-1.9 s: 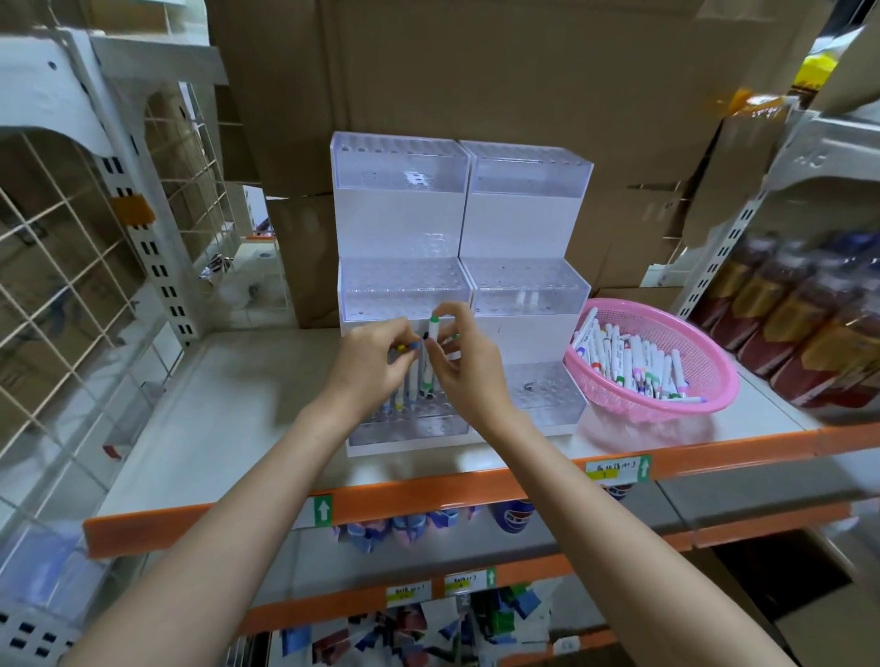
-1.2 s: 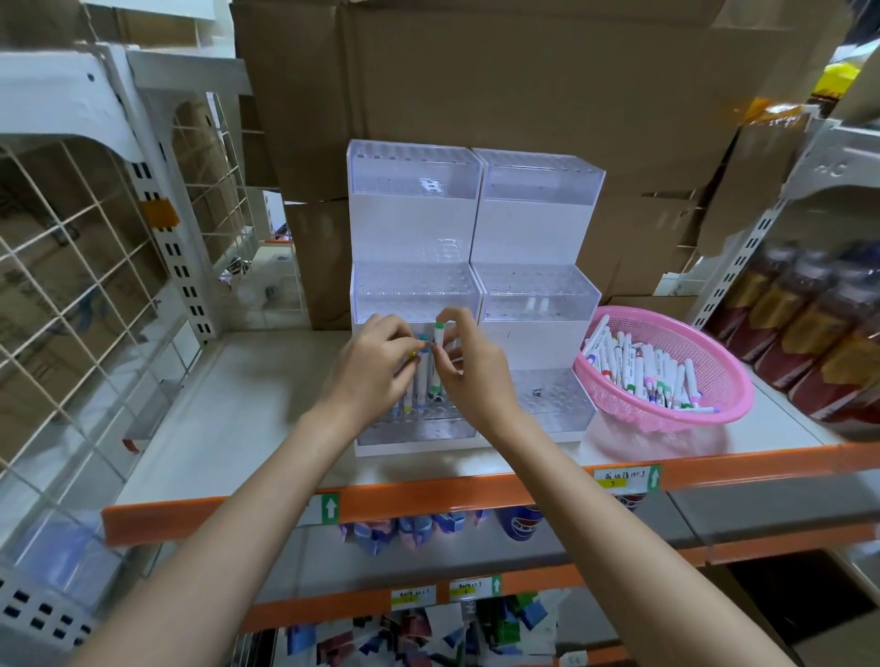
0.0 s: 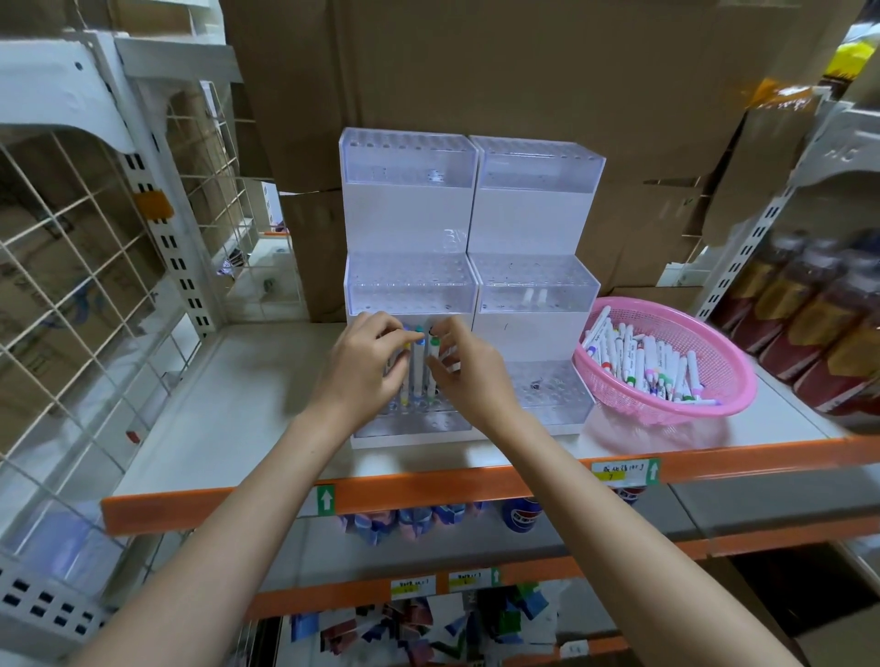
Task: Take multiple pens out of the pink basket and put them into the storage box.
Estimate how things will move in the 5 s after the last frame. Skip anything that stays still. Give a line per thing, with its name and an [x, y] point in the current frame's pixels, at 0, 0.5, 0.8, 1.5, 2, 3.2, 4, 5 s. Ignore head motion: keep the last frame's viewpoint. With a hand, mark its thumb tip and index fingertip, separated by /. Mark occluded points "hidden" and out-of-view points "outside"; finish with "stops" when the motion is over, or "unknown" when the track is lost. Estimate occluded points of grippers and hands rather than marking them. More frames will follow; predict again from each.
white pen with purple cap: hidden hidden hidden hidden hidden [629, 340] [647, 315] [482, 308]
white pen with pink cap: hidden hidden hidden hidden hidden [669, 352] [675, 332] [527, 313]
left hand: [400, 351]/[415, 336] [540, 351]/[532, 334] [624, 367]/[608, 351] [634, 348]/[614, 334] [622, 337]/[618, 348] [615, 355]/[619, 343] [647, 331]/[657, 290] [487, 307]/[480, 260]
right hand: [430, 354]/[434, 333] [551, 350]/[556, 329] [650, 360]/[658, 342] [669, 361]/[683, 363] [687, 370]/[679, 352] [670, 359]/[667, 337] [670, 342]/[671, 304] [523, 317]/[527, 268]

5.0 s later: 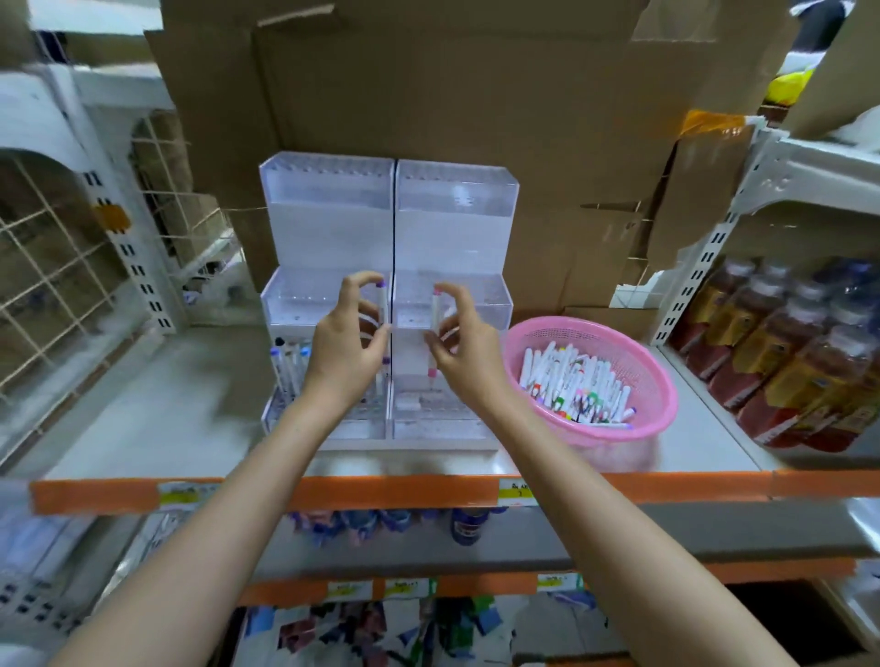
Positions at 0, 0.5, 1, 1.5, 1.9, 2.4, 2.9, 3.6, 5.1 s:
white pen with purple cap: [380, 323] [348, 341] [360, 342] [365, 362] [367, 371] stops
white pen with pink cap: [435, 330] [385, 341] [385, 339] [384, 342] [383, 345] [381, 356] [380, 372] stops
left hand: [388, 323]/[379, 278] [356, 342]/[342, 303] [367, 347]/[353, 306] [367, 357]/[356, 338] [364, 368]/[359, 352] [351, 375]/[355, 349] [337, 384]/[350, 347] [336, 387]/[349, 346] [573, 368]/[566, 358]
right hand: [430, 334]/[435, 287] [381, 345]/[385, 304] [381, 344]/[385, 306] [380, 351]/[381, 313] [378, 353]/[378, 314] [382, 355]/[379, 320] [386, 374]/[374, 346] [380, 373]/[384, 359] [600, 380]/[600, 376]

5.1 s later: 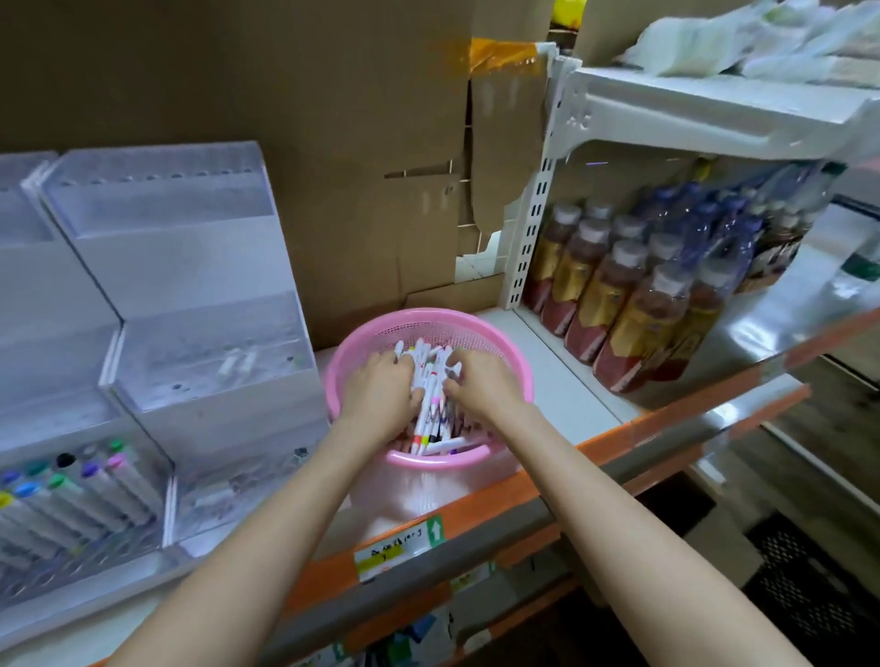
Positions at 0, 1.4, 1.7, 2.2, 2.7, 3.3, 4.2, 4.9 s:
white pen with white cap: hidden hidden hidden [394, 364] [322, 354] outside outside outside
white pen with pale mint cap: hidden hidden [458, 366] [446, 347] [361, 339] [24, 457] outside outside
left hand: [418, 378]/[411, 365] [412, 387]/[399, 385] [405, 389]/[401, 378] [396, 384]/[400, 326] [341, 366]/[325, 302] outside outside outside
right hand: [453, 378]/[454, 371] [463, 381]/[458, 371] [461, 380]/[459, 367] [449, 367]/[440, 316] [363, 363]/[354, 295] [53, 482]/[4, 407] outside outside

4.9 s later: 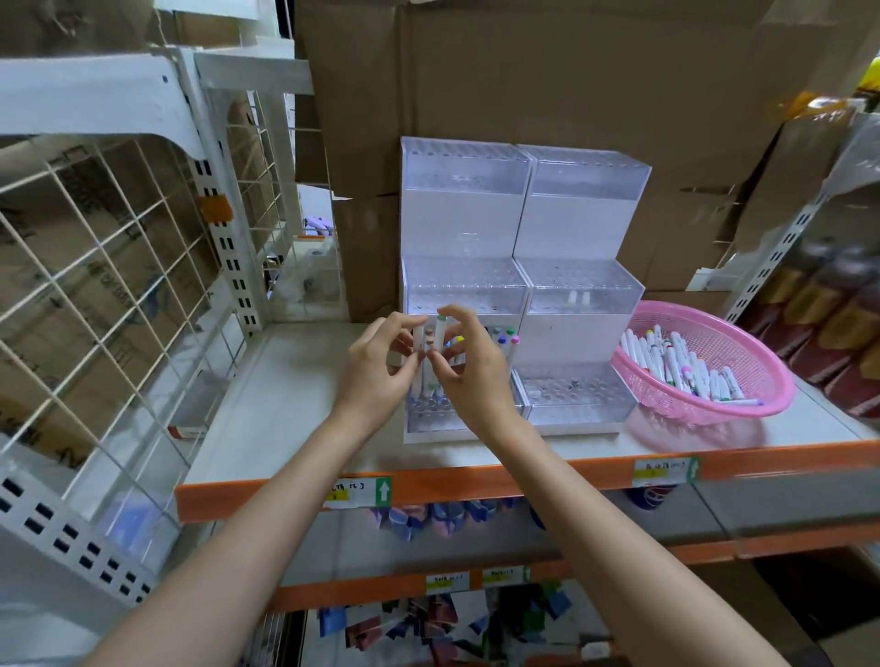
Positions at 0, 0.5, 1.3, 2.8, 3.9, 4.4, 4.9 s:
white pen with white cap: [418, 360] [416, 381] stops
white pen with pale mint cap: [437, 344] [441, 346] [432, 361] [435, 374] stops
left hand: [419, 350]/[426, 320] [414, 375]/[424, 350] [400, 373]/[409, 350] [442, 368]/[438, 325] [709, 362]/[687, 352] [675, 347]/[651, 343] [653, 348]/[643, 334]
right hand: [429, 352]/[438, 312] [433, 351]/[442, 313] [432, 359]/[431, 322] [469, 348]/[473, 333] [707, 362]/[715, 343] [695, 354]/[699, 359] [691, 354]/[679, 339]

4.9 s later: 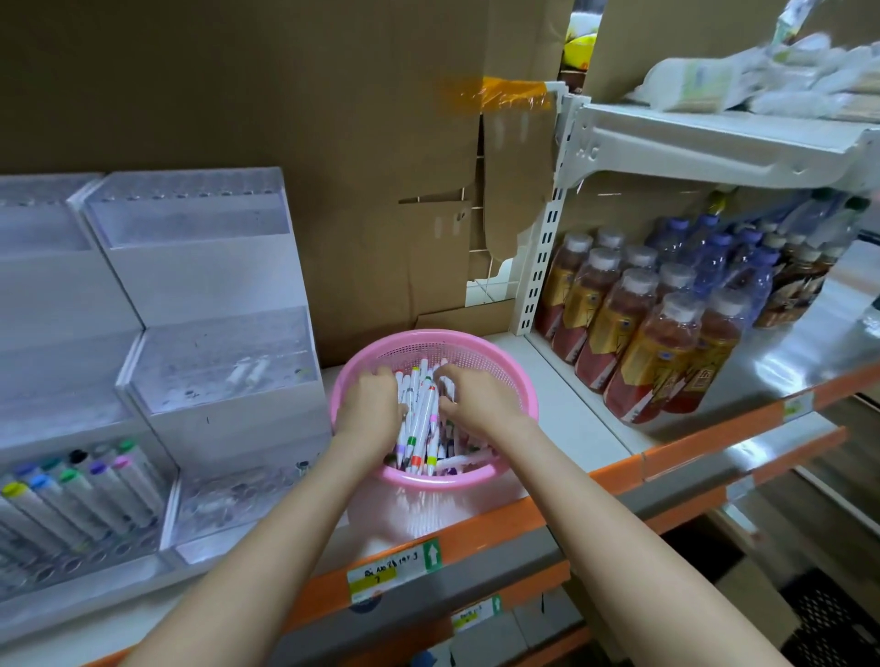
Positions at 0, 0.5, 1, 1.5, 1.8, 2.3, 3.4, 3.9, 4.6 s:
white pen with light gray cap: hidden hidden [412, 370] [369, 353] [243, 374] outside outside outside outside
white pen with pale pink cap: hidden hidden [450, 369] [403, 349] [299, 364] [68, 438] outside outside [6, 507]
left hand: [399, 397]/[388, 380] [405, 402]/[398, 402] [415, 375]/[415, 352] [380, 359]/[369, 321] [257, 383]/[240, 342] [0, 475]/outside outside outside outside
right hand: [446, 394]/[439, 376] [456, 400]/[455, 395] [445, 390]/[450, 350] [402, 377]/[397, 314] [300, 396]/[293, 322] [66, 472]/[51, 391] [11, 503]/outside [17, 524]/outside [8, 529]/outside

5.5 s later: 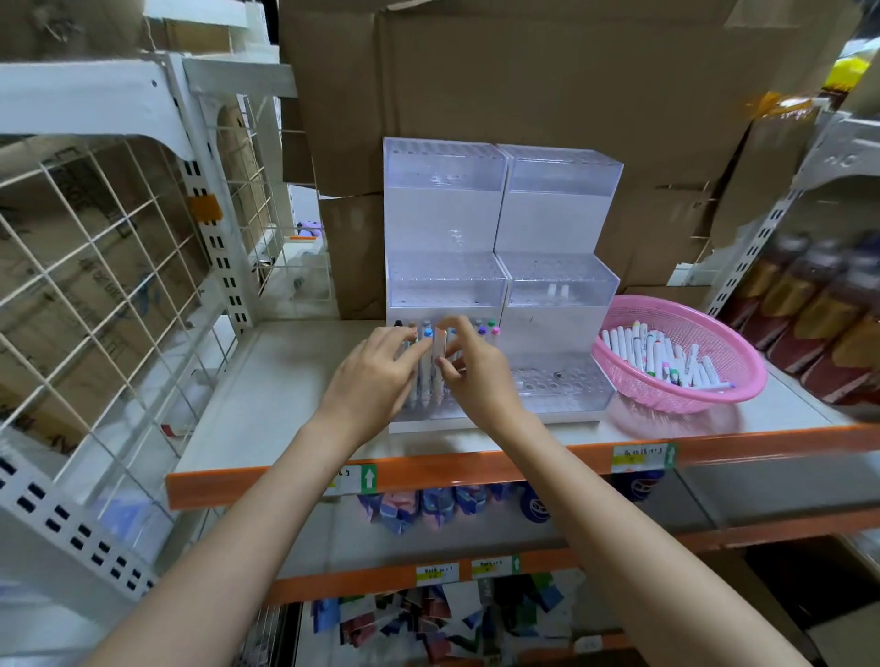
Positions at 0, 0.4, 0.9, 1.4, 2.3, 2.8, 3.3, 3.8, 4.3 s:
left hand: [401, 376]/[418, 340] [404, 384]/[419, 342] [405, 386]/[418, 346] [525, 354]/[518, 332] [657, 347]/[635, 332] [648, 335]/[628, 333] [624, 333]/[632, 334] [639, 332]/[644, 337] [640, 323]/[640, 312]
right hand: [441, 360]/[438, 331] [438, 359]/[444, 334] [442, 353]/[448, 341] [537, 339]/[546, 322] [668, 348]/[668, 328] [676, 351]/[673, 352] [685, 348]/[675, 335] [680, 356]/[680, 345] [678, 337]/[677, 311]

